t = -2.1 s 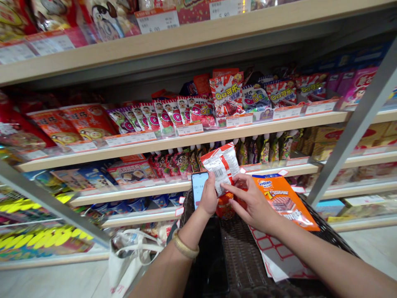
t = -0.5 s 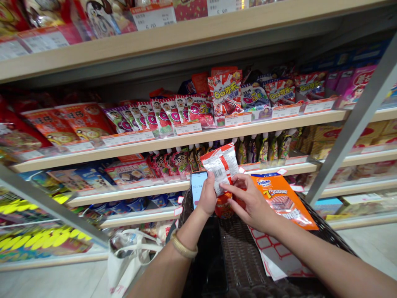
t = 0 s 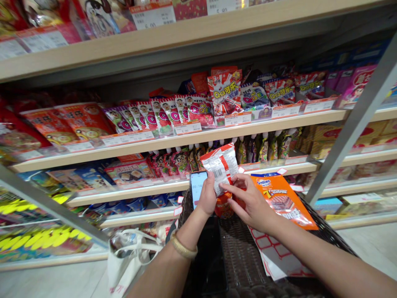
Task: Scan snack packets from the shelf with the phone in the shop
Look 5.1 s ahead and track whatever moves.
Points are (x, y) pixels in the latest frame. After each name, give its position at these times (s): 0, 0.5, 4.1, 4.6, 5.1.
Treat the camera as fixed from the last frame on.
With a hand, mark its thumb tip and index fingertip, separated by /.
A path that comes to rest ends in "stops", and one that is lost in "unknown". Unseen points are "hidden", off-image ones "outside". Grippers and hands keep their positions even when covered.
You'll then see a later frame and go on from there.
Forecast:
red and white QQ cola gummy packet: (280, 91) (280, 91) (294, 70) (273, 91) (234, 155)
right hand: (231, 199)/(219, 186) (231, 196)/(224, 177) (293, 85)/(295, 71) (275, 108)/(283, 80) (240, 165)/(242, 146)

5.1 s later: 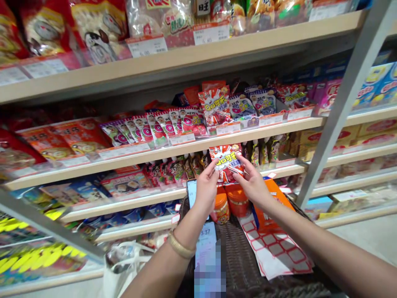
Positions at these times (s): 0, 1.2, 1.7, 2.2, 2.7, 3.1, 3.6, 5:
red and white QQ cola gummy packet: (226, 163) (225, 172) (226, 173) (226, 173) (235, 167) (220, 171) (212, 176) (214, 177)
left hand: (221, 171)/(219, 158) (226, 181)/(219, 166) (225, 181)/(219, 166) (223, 181)/(219, 168) (228, 183)/(224, 172) (231, 185)/(228, 172) (218, 175)/(221, 170) (209, 173)/(224, 173)
right hand: (233, 173)/(234, 154) (235, 183)/(232, 165) (234, 184)/(239, 162) (230, 183)/(231, 170) (236, 178)/(241, 175) (229, 191)/(225, 180) (227, 199)/(217, 187) (227, 200)/(218, 192)

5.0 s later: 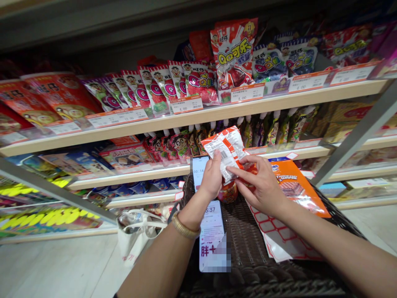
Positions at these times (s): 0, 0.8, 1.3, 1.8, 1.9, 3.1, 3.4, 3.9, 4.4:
red and white QQ cola gummy packet: (226, 151) (224, 150) (287, 92) (335, 9) (331, 13) (350, 37) (354, 35) (366, 36) (366, 36)
left hand: (219, 147)/(235, 149) (220, 147)/(232, 147) (264, 133)/(264, 113) (298, 51)/(316, 34) (298, 49)/(314, 33) (350, 60)/(341, 66) (349, 62)/(341, 61) (279, 78)/(277, 63) (273, 82)/(268, 78)
right hand: (238, 179)/(227, 170) (233, 182)/(232, 162) (298, 115)/(293, 110) (343, 38)/(334, 36) (345, 38)/(334, 35) (346, 64)/(347, 65) (348, 59)/(353, 57) (325, 58)/(322, 46) (279, 75)/(274, 70)

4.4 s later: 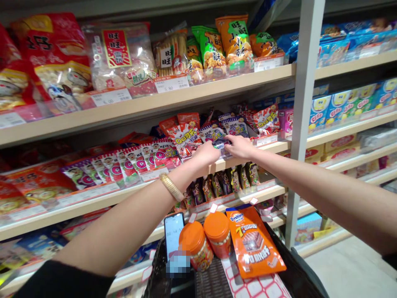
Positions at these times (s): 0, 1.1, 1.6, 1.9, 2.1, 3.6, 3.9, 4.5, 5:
blue QQ blueberry gummy packet: (235, 128) (228, 119) (204, 185) (205, 205) (206, 206) (207, 210) (206, 208) (216, 200) (192, 211)
left hand: (219, 154)/(218, 148) (212, 150)/(218, 128) (194, 209)/(196, 186) (196, 223)/(198, 206) (196, 224)/(199, 207) (200, 231)/(195, 208) (198, 232)/(194, 207) (204, 234)/(203, 212) (199, 232)/(205, 220)
right hand: (224, 146)/(222, 140) (229, 137)/(230, 121) (210, 202)/(208, 187) (209, 221)/(204, 211) (210, 223)/(204, 212) (208, 229)/(215, 201) (206, 230)/(207, 212) (209, 225)/(216, 214) (200, 253)/(189, 233)

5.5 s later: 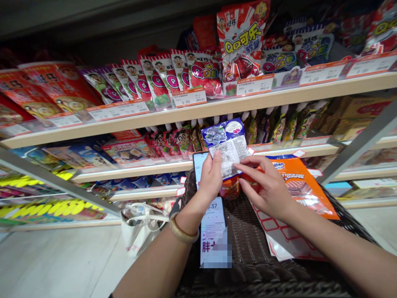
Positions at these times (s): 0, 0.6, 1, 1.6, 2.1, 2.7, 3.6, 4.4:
blue QQ blueberry gummy packet: (226, 147) (226, 148) (226, 149) (226, 148) (226, 148) (226, 148) (238, 136) (339, 10)
right hand: (243, 179)/(231, 166) (242, 181)/(227, 172) (241, 181)/(227, 173) (242, 181)/(227, 171) (242, 180)/(229, 172) (242, 180)/(229, 173) (253, 166)/(255, 139) (349, 31)/(353, 30)

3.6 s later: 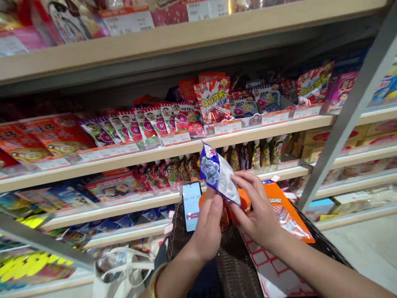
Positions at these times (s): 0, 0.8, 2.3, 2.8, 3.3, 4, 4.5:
blue QQ blueberry gummy packet: (218, 173) (279, 79) (273, 97) stops
blue QQ blueberry gummy packet: (243, 107) (243, 107) (241, 100) (265, 75) (232, 153) (227, 174) (228, 174)
right hand: (233, 200)/(231, 178) (287, 92)/(290, 91) (249, 110)/(246, 110) (276, 84)/(271, 69) (243, 165)/(249, 145) (236, 183)/(233, 171) (235, 188)/(239, 164)

